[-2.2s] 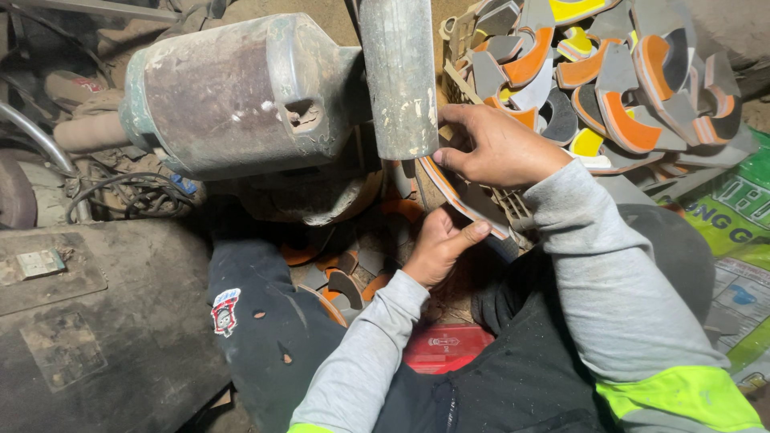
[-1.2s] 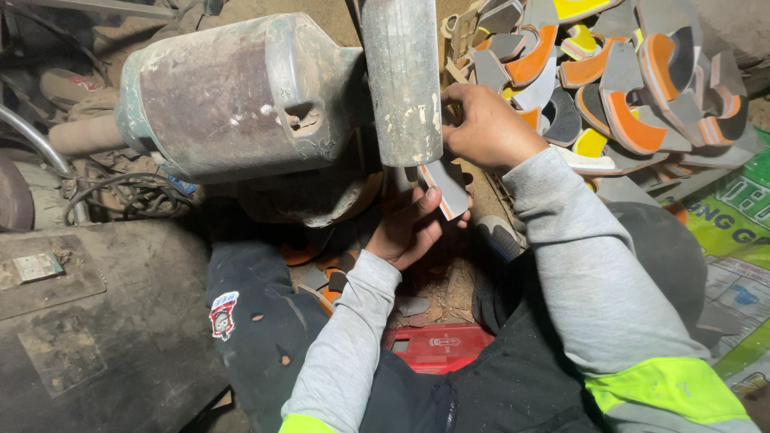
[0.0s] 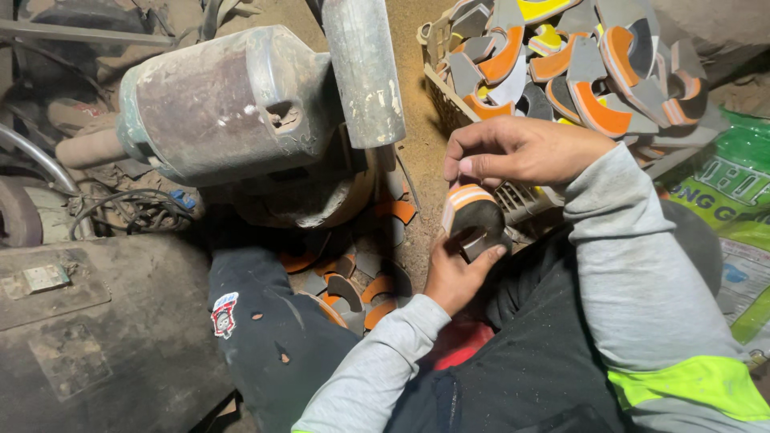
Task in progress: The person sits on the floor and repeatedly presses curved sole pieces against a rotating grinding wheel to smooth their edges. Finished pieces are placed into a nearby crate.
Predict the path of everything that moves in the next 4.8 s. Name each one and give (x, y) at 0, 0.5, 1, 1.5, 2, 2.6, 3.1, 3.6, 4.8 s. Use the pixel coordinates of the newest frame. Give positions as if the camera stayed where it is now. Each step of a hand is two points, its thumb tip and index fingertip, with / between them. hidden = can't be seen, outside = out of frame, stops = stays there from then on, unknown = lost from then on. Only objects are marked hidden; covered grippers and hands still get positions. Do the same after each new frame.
curved layered sole piece, grey, black and orange: (469, 212) (466, 200) (470, 190) (461, 190) (430, 165) (423, 157) (425, 153) (425, 152) (421, 167)
left hand: (501, 250)/(489, 229) (486, 240)/(465, 253) (491, 239)/(474, 211) (491, 216)/(493, 199) (488, 209)/(495, 181) (492, 195)/(495, 169) (489, 192)/(495, 166) (477, 201)/(482, 174) (428, 190)/(436, 173)
right hand: (462, 173)/(452, 182) (455, 160)/(453, 166) (448, 177)/(464, 153) (441, 176)/(466, 148) (443, 177)/(439, 141) (436, 172)/(432, 137) (439, 170)/(431, 135) (425, 162)/(432, 135) (413, 123)/(419, 117)

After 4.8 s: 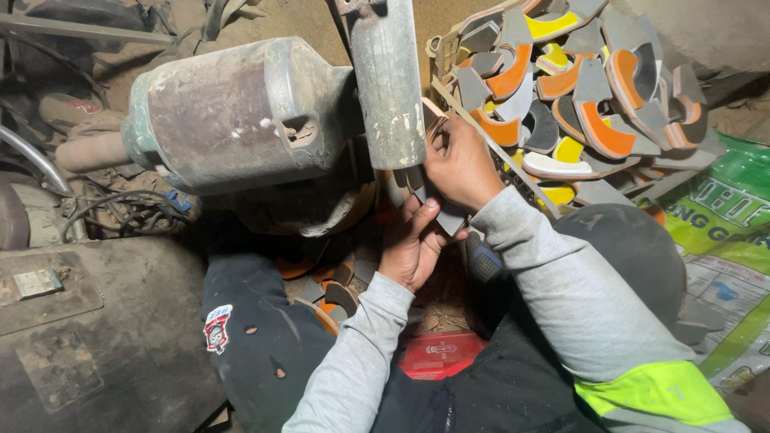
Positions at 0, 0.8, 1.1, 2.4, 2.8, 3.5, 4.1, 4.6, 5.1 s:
curved layered sole piece, grey, black and orange: (427, 180) (428, 176) (426, 183) (432, 169) (432, 169) (430, 177) (433, 170) (462, 192) (449, 180)
left hand: (433, 203)/(441, 187) (425, 181)/(430, 165) (433, 203)/(439, 186) (498, 218)/(501, 191) (503, 204)/(500, 181) (453, 203)/(455, 200) (429, 177)/(433, 162) (520, 222)/(522, 219) (450, 229)/(453, 214)
right hand: (420, 136)/(426, 130) (413, 122)/(425, 114) (425, 133)/(432, 132) (441, 180)/(455, 161) (435, 176)/(435, 140) (425, 141)/(439, 138) (404, 107)/(424, 106) (444, 182)/(456, 178) (468, 181)/(466, 166)

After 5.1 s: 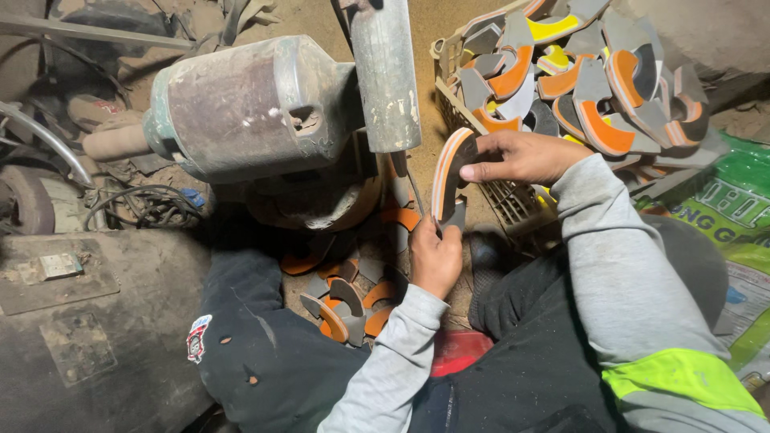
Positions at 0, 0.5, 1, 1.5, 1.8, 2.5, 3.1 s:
curved layered sole piece, grey, black and orange: (451, 176) (433, 162) (433, 159) (435, 162) (433, 168) (437, 179) (432, 182)
left hand: (451, 224)/(455, 209) (496, 197)/(510, 187) (494, 182)/(527, 174) (496, 187)/(519, 177) (494, 204)/(512, 183) (459, 216)/(482, 193) (437, 208)/(447, 189)
right hand: (468, 176)/(468, 163) (440, 170)/(442, 135) (450, 167)/(440, 140) (434, 163)/(434, 134) (429, 158)/(428, 129) (432, 142)/(443, 132) (424, 124)/(443, 124)

